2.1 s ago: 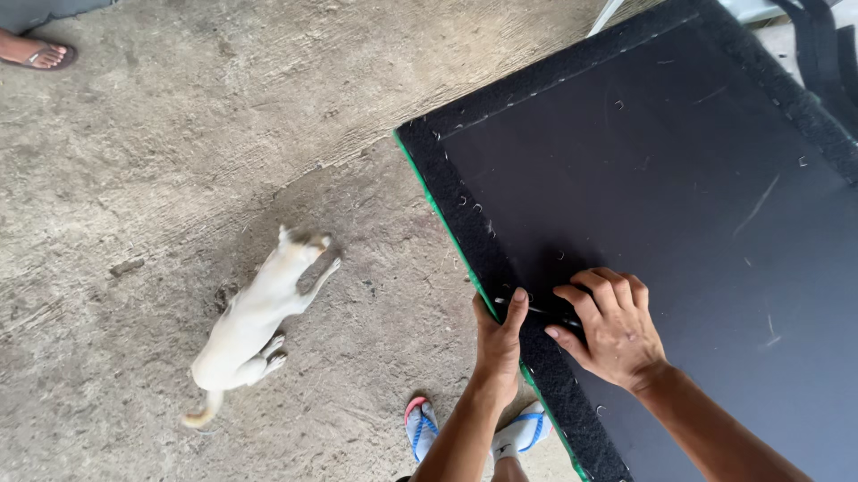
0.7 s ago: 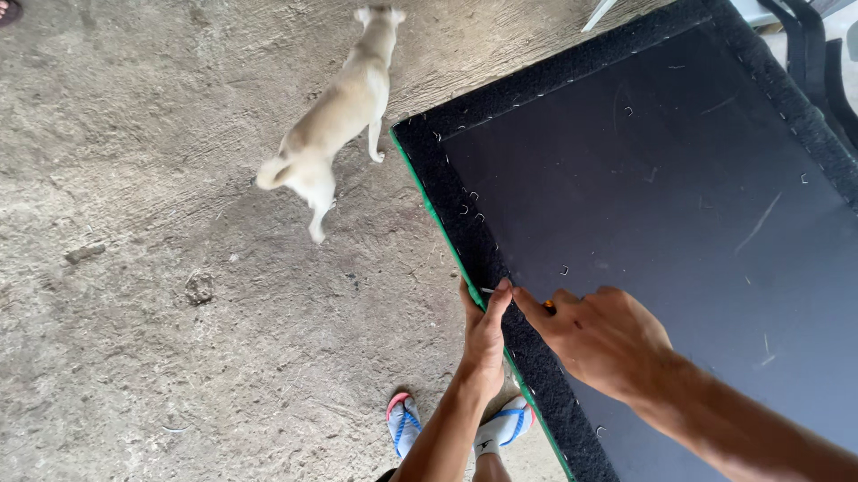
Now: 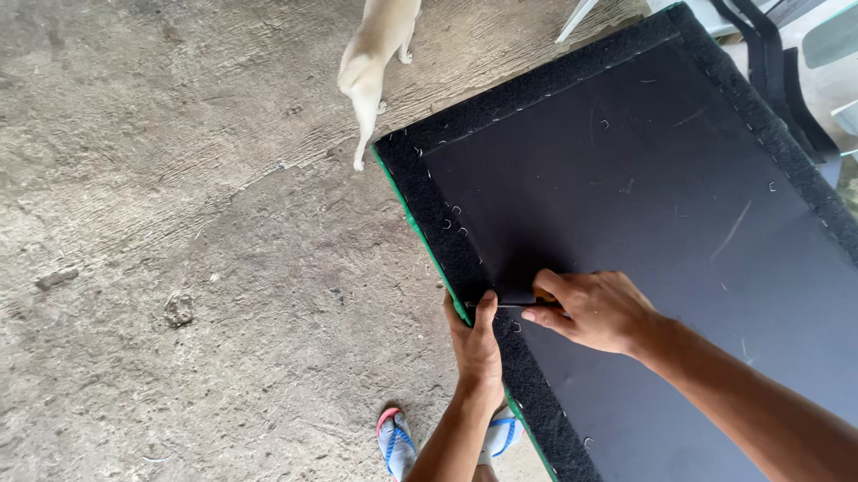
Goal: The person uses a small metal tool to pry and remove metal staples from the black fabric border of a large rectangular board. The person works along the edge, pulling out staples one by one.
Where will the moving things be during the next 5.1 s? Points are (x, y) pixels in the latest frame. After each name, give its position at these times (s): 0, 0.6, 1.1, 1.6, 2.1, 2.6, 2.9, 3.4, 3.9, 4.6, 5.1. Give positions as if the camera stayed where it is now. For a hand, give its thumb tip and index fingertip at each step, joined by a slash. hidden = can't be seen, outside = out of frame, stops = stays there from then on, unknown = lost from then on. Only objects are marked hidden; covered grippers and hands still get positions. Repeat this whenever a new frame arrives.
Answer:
screwdriver with black and orange handle: (534, 307) (527, 289) (535, 302) (535, 299) (533, 314) (522, 326) (521, 297) (509, 302) (501, 303) (495, 296) (493, 293)
left hand: (494, 292)/(454, 280) (482, 288)/(460, 278) (492, 291)/(463, 281) (492, 292)/(465, 283) (490, 292)/(467, 284) (462, 314)/(451, 280) (422, 292)/(432, 267) (473, 280)/(443, 254) (468, 276)/(439, 255) (460, 272)/(437, 248) (466, 268)/(452, 250)
right hand: (527, 317)/(545, 300) (526, 302)/(547, 290) (531, 311)/(549, 297) (530, 309)/(557, 300) (534, 325)/(544, 297) (526, 300)/(511, 343) (517, 315)/(529, 306) (511, 323)/(488, 290) (515, 338)/(485, 291) (520, 325)/(488, 287) (494, 314)/(470, 286)

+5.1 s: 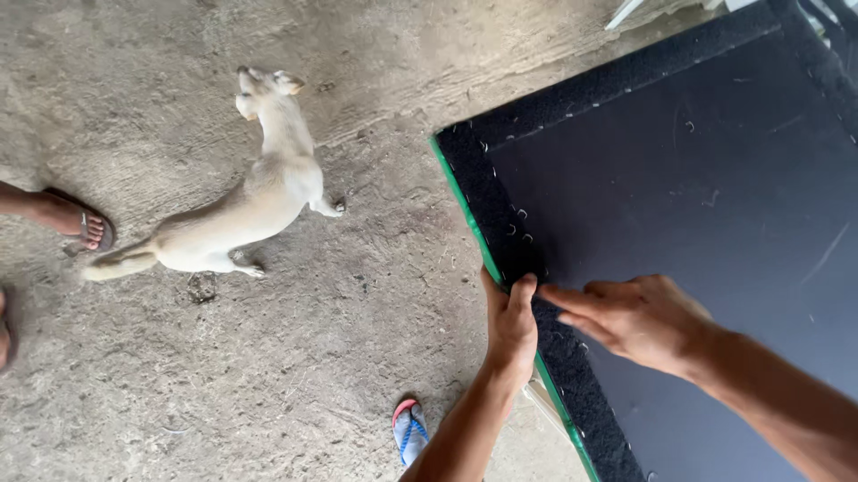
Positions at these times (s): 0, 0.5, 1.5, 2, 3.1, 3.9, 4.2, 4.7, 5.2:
screwdriver with black and orange handle: (560, 300) (568, 289) (557, 283) (562, 284) (576, 295) (563, 293) (584, 296) (578, 292) (585, 312)
left hand: (533, 273)/(507, 251) (536, 272)/(489, 248) (522, 269)/(498, 248) (536, 269)/(493, 249) (543, 267)/(507, 248) (537, 273)/(498, 260) (531, 283)/(497, 259) (469, 281)/(475, 276) (479, 271)/(490, 269)
right hand: (562, 322)/(535, 291) (584, 316)/(560, 282) (586, 299)/(543, 277) (575, 304)/(549, 279) (575, 304)/(586, 293) (553, 298)/(568, 285) (578, 260)/(572, 307) (575, 307)/(579, 282) (593, 294)/(578, 328)

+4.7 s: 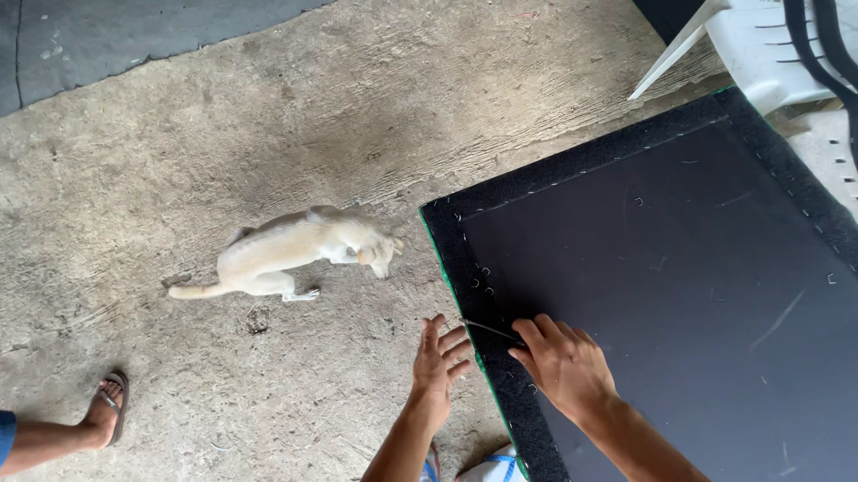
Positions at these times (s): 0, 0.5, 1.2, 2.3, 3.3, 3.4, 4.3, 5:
screwdriver with black and orange handle: (517, 340) (513, 358) (480, 313) (499, 316) (511, 312) (503, 305) (488, 272) (484, 274)
left hand: (424, 320)/(443, 316) (433, 312)/(457, 312) (458, 307)/(444, 294) (473, 294)/(463, 293) (428, 291)/(465, 296) (424, 293)/(465, 293) (450, 259)/(454, 260) (456, 249)/(455, 255)
right hand: (512, 354)/(521, 330) (521, 342)/(506, 372) (468, 327)/(465, 306) (511, 336)/(488, 309) (504, 310)/(517, 312) (499, 304)/(508, 317) (492, 284)/(477, 265) (500, 302)/(475, 264)

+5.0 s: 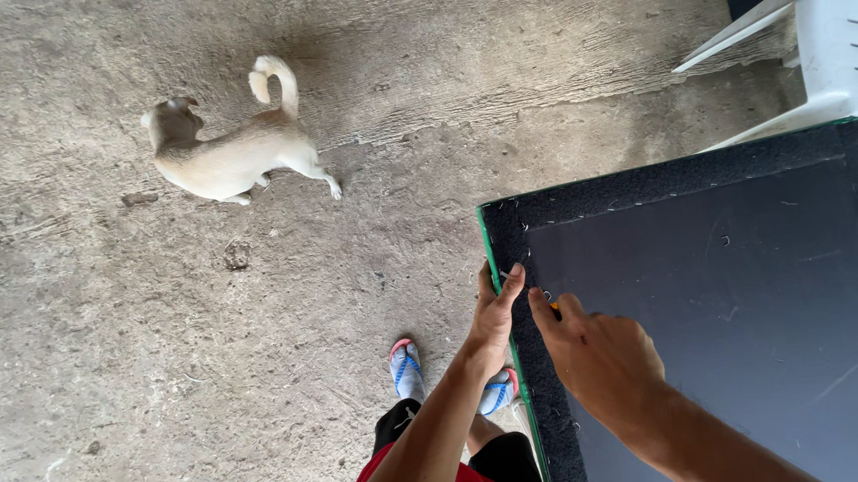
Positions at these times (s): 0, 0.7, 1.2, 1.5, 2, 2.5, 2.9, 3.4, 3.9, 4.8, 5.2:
screwdriver with black and orange handle: (547, 303) (549, 320) (553, 313) (557, 293) (549, 296) (555, 310) (548, 271) (546, 272) (543, 273) (550, 268) (550, 264)
left hand: (521, 271)/(496, 255) (526, 274)/(504, 260) (531, 273)/(500, 260) (516, 269)/(496, 260) (466, 270)/(494, 258) (450, 250)/(475, 242) (521, 268)/(479, 232) (515, 247)/(484, 227) (516, 247)/(486, 224) (522, 253)/(487, 236) (467, 252)/(499, 234)
right hand: (563, 340)/(538, 289) (550, 332)/(548, 313) (553, 328)/(565, 318) (547, 305)/(560, 276) (547, 300)/(558, 295) (561, 322)/(574, 332) (562, 292)/(534, 256) (557, 295)/(532, 253) (555, 299)/(541, 260) (554, 280)/(568, 273) (552, 274)/(553, 262)

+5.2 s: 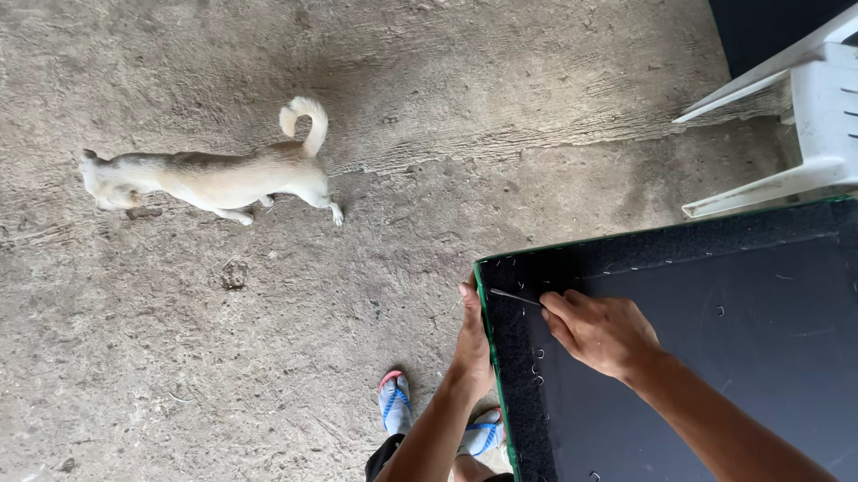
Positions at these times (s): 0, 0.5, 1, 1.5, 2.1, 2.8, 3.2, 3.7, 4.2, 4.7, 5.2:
screwdriver with black and orange handle: (546, 307) (538, 300) (548, 301) (538, 316) (534, 290) (525, 288) (522, 293) (523, 294) (517, 305) (530, 303) (531, 300)
left hand: (465, 294)/(496, 273) (515, 302)/(472, 272) (518, 301)/(471, 271) (512, 301)/(473, 270) (507, 279)/(469, 251) (495, 262)/(481, 241) (495, 263)/(481, 245) (494, 264)/(486, 247) (493, 273)/(479, 268) (493, 269)/(492, 262) (497, 269)/(491, 261)
right hand: (547, 318)/(549, 305) (540, 310)/(548, 301) (551, 309)/(559, 304) (534, 321)/(541, 316) (539, 313)/(521, 278) (522, 312)/(510, 271) (530, 315)/(516, 276) (526, 319)/(511, 275) (522, 320)/(506, 289) (525, 319)/(521, 291) (530, 319)/(523, 291)

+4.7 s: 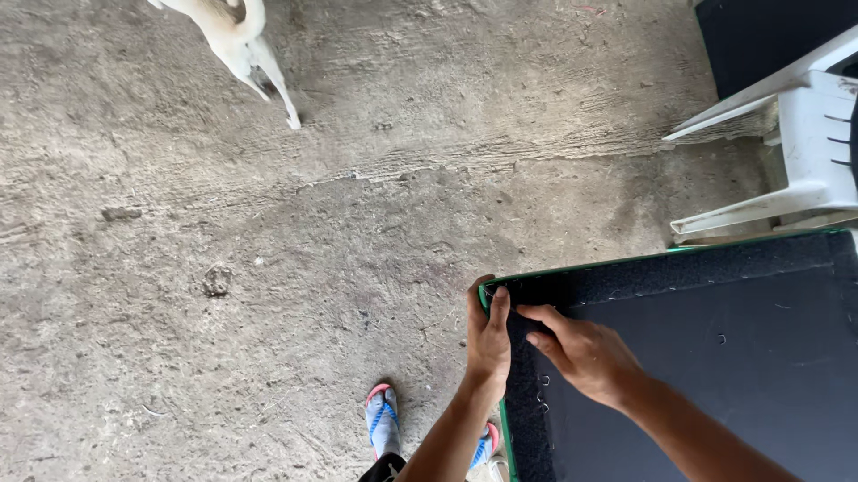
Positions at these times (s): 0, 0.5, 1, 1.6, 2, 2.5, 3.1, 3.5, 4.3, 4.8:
screwdriver with black and orange handle: (536, 324) (538, 322) (534, 321) (514, 329) (512, 328) (565, 365) (548, 344) (550, 331) (519, 266) (518, 265)
left hand: (499, 288)/(496, 280) (504, 289)/(496, 279) (503, 290)/(491, 279) (494, 290)/(489, 280) (488, 292)/(485, 287) (475, 298)/(464, 283) (522, 307)/(511, 278) (540, 304)/(517, 287) (535, 248)/(519, 249) (537, 242)/(525, 245)
right hand: (532, 340)/(527, 311) (537, 341)/(530, 311) (532, 332)/(536, 320) (509, 338)/(516, 319) (506, 339)/(514, 325) (553, 380)/(566, 357) (546, 354)/(550, 321) (548, 338)/(548, 311) (509, 276)/(530, 263) (515, 271)/(525, 256)

